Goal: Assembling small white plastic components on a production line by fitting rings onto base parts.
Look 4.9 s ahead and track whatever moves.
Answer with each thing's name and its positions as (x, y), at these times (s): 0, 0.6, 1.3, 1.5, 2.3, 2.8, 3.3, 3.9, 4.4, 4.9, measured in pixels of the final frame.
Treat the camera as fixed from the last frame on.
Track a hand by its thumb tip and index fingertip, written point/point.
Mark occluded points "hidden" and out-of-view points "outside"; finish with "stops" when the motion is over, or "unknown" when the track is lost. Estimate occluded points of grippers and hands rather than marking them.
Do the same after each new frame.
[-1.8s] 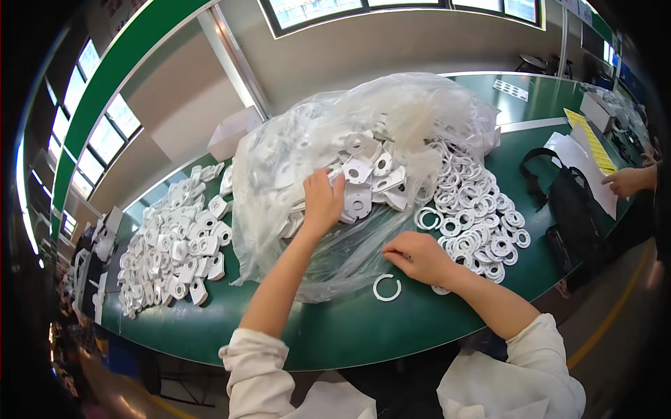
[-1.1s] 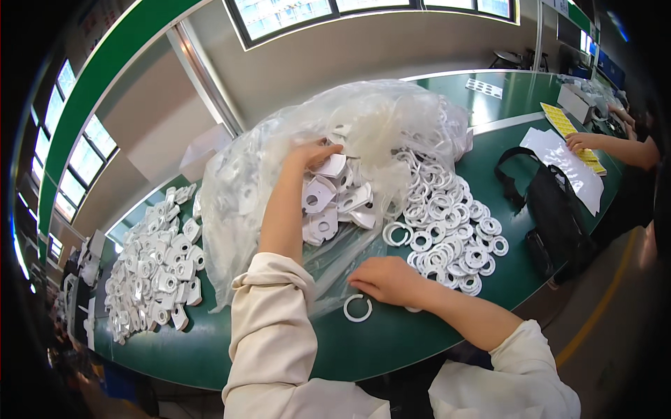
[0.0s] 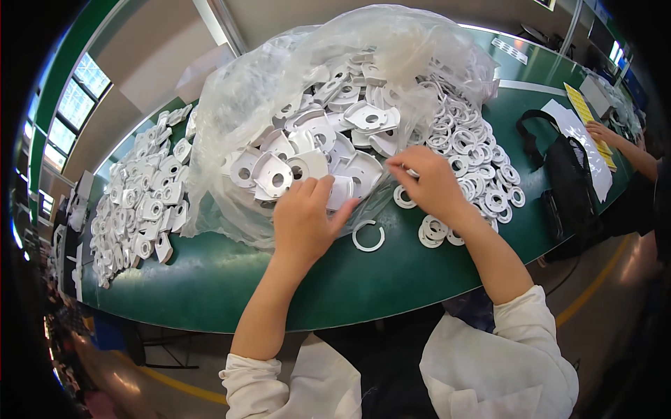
white plastic base plate: (335, 191) (322, 180) (350, 204) (350, 202) (326, 186) (355, 204) (358, 208) (367, 220) (367, 202) (377, 220)
white flanged washer: (405, 196) (406, 196) (372, 190) (383, 175) (319, 174) (354, 189) (357, 193) (373, 210) (359, 187) (369, 218)
white split ring: (368, 236) (368, 236) (368, 236) (368, 236) (372, 238) (355, 188) (357, 191) (371, 209) (358, 186) (370, 216)
left hand: (349, 203)/(330, 181) (327, 200)/(308, 155) (347, 203)/(352, 179) (352, 202)/(354, 183) (318, 181)/(326, 165) (351, 220)/(357, 186) (356, 204)/(363, 191) (364, 213)/(366, 207) (347, 198)/(357, 199) (356, 206)/(355, 215)
right hand: (395, 172)/(392, 164) (407, 210)/(404, 183) (376, 213)/(371, 178) (382, 197)/(383, 160) (383, 256)/(384, 247) (384, 204)/(371, 201) (386, 209)/(374, 206) (375, 201)/(371, 198) (378, 180)/(368, 184) (372, 200)/(365, 198)

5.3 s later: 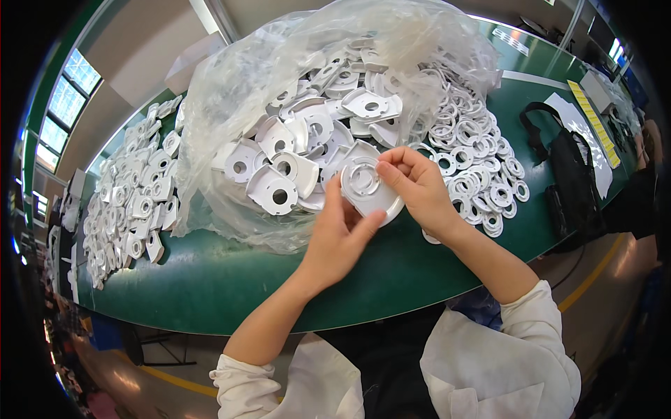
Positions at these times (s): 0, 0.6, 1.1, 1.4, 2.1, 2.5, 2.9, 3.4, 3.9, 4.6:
white plastic base plate: (372, 191) (370, 196) (379, 203) (374, 202) (361, 209) (355, 192) (364, 214) (370, 220) (350, 202) (366, 209)
white flanged washer: (362, 178) (364, 184) (376, 190) (368, 187) (362, 194) (357, 188) (364, 199) (371, 205) (346, 188) (363, 195)
white split ring: (362, 177) (364, 184) (376, 190) (369, 187) (364, 194) (362, 189) (369, 195) (406, 167) (398, 225) (398, 225)
left hand: (367, 203)/(354, 180) (375, 217)/(357, 186) (377, 229)/(363, 191) (376, 223)/(368, 189) (368, 207)/(368, 176) (359, 204)/(344, 163) (364, 199)/(369, 185) (379, 213)/(382, 196) (352, 195)/(355, 181) (375, 220)/(370, 188)
right hand: (381, 166)/(375, 164) (369, 193)/(380, 179) (369, 197)/(391, 186) (378, 193)/(383, 178) (376, 180)/(377, 189) (378, 189)/(371, 178) (376, 184)/(378, 180) (413, 142)/(413, 136) (419, 173)/(423, 163) (421, 136)/(417, 128)

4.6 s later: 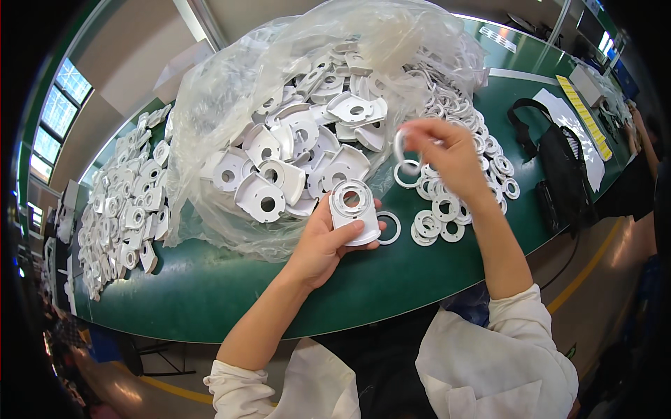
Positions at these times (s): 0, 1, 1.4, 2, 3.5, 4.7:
white plastic base plate: (354, 213) (364, 220) (360, 221) (369, 238) (365, 232) (363, 206)
white flanged washer: (351, 199) (365, 205) (368, 209) (373, 223) (353, 226) (358, 194)
white split ring: (408, 148) (366, 202) (367, 208) (373, 222) (354, 225) (358, 193)
left hand: (363, 223)/(358, 192) (364, 218)/(370, 196) (367, 218)/(363, 197) (358, 215)/(354, 223) (342, 206)/(335, 222) (368, 224)/(352, 190)
right hand: (408, 138)/(404, 130) (366, 192)/(362, 180) (370, 192)/(361, 189) (366, 204)/(373, 203) (359, 209)/(360, 210) (364, 183)/(371, 185)

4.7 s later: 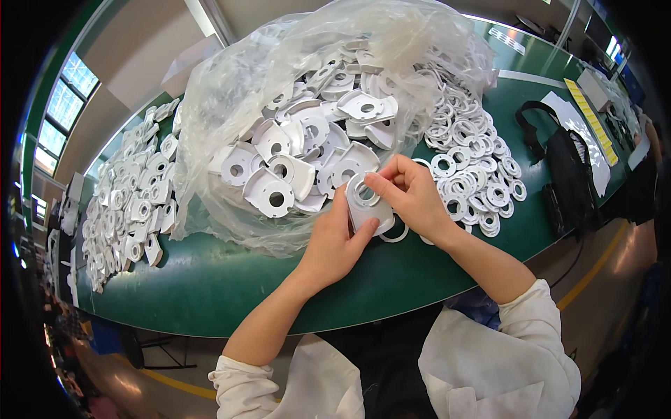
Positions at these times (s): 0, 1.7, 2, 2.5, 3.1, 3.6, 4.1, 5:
white plastic base plate: (369, 204) (341, 211) (346, 212) (315, 185) (343, 198) (347, 204) (348, 205) (358, 200)
white flanged washer: (365, 192) (349, 197) (356, 197) (352, 242) stops
white split ring: (365, 191) (392, 192) (393, 193) stops
white flanged washer: (443, 166) (443, 166) (443, 166) (443, 166) (443, 163) (347, 190) (349, 190) (354, 186)
white split ring: hidden hidden hidden hidden hidden hidden (465, 120) (381, 169)
left hand: (374, 222)/(359, 188) (320, 177)/(358, 186) (327, 180)/(361, 189) (284, 168)/(322, 160) (297, 172)/(353, 170) (340, 191)/(352, 181) (339, 189)/(353, 182) (362, 213)/(357, 177)
right hand: (370, 181)/(377, 183) (394, 169)/(387, 171) (368, 200)/(366, 185) (355, 238)/(354, 224) (450, 159)/(449, 151) (380, 192)/(375, 177) (457, 118)/(456, 106) (391, 155)/(381, 149)

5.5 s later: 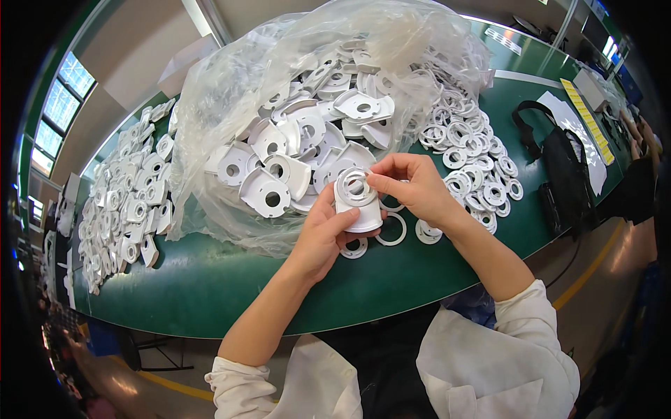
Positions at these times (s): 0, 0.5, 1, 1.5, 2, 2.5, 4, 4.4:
white plastic base plate: (358, 201) (358, 213) (359, 235) (370, 202) (358, 215) (363, 197) hidden (298, 175)
white plastic base plate: (287, 175) (287, 175) (287, 175) (287, 175) (287, 175) (287, 175) (304, 193) (359, 215)
white flanged washer: (355, 188) (362, 198) (363, 222) (360, 200) (346, 206) (363, 184) hidden (288, 175)
white split ring: (355, 185) (362, 197) (363, 221) (360, 199) (345, 204) (363, 183) hidden hidden
white flanged washer: hidden hidden hidden hidden hidden hidden (448, 116) (352, 197)
left hand: (359, 208)/(358, 180) (364, 216)/(366, 188) (352, 204)/(346, 218) (337, 190)/(355, 201) (336, 185)/(336, 185) (371, 219)/(354, 197) (252, 157)/(318, 158) (312, 177)/(369, 187)
right hand: (370, 180)/(367, 177) (370, 181)/(367, 173) (363, 203)/(367, 201) (372, 180)/(361, 180) (359, 199)/(352, 198) (359, 191)/(364, 187) (446, 123)/(445, 112) (372, 210)/(365, 185)

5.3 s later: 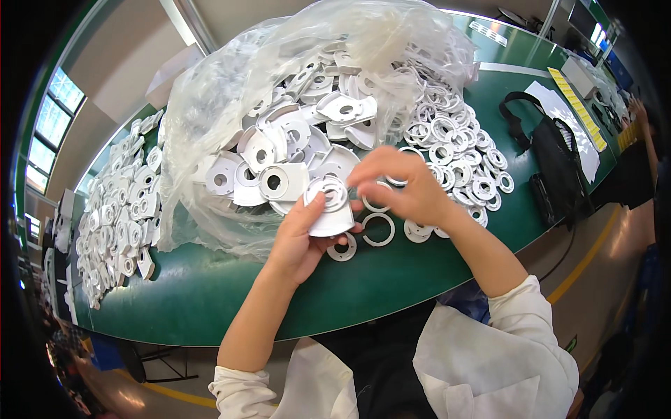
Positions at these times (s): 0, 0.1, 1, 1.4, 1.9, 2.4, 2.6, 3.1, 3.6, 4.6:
white plastic base plate: (329, 207) (323, 206) (344, 209) (356, 220) (360, 231) (350, 227) (357, 238) (354, 194) (360, 217) (354, 202)
white flanged washer: (327, 195) (320, 190) (340, 194) (356, 204) (363, 215) (356, 214) (360, 224) (344, 193) (347, 219) (355, 192)
white split ring: hidden hidden (352, 166) (355, 204) (361, 215) (354, 213) (360, 223) (343, 192) (346, 217) (354, 192)
left hand: (321, 191)/(339, 187) (312, 188)/(331, 183) (345, 225)/(343, 180) (354, 234)/(356, 188) (358, 229)/(364, 197) (357, 222)/(352, 197) (347, 214)/(340, 219) (337, 201)/(347, 188) (332, 204)/(329, 222) (359, 219)/(347, 206)
right hand: (361, 198)/(356, 184) (383, 159)/(380, 149) (373, 171)/(364, 156) (356, 195)/(348, 189) (355, 210)/(343, 201) (360, 196)/(357, 195) (356, 207)/(358, 203) (362, 175)/(353, 176) (357, 202)/(354, 197) (351, 179)/(355, 192)

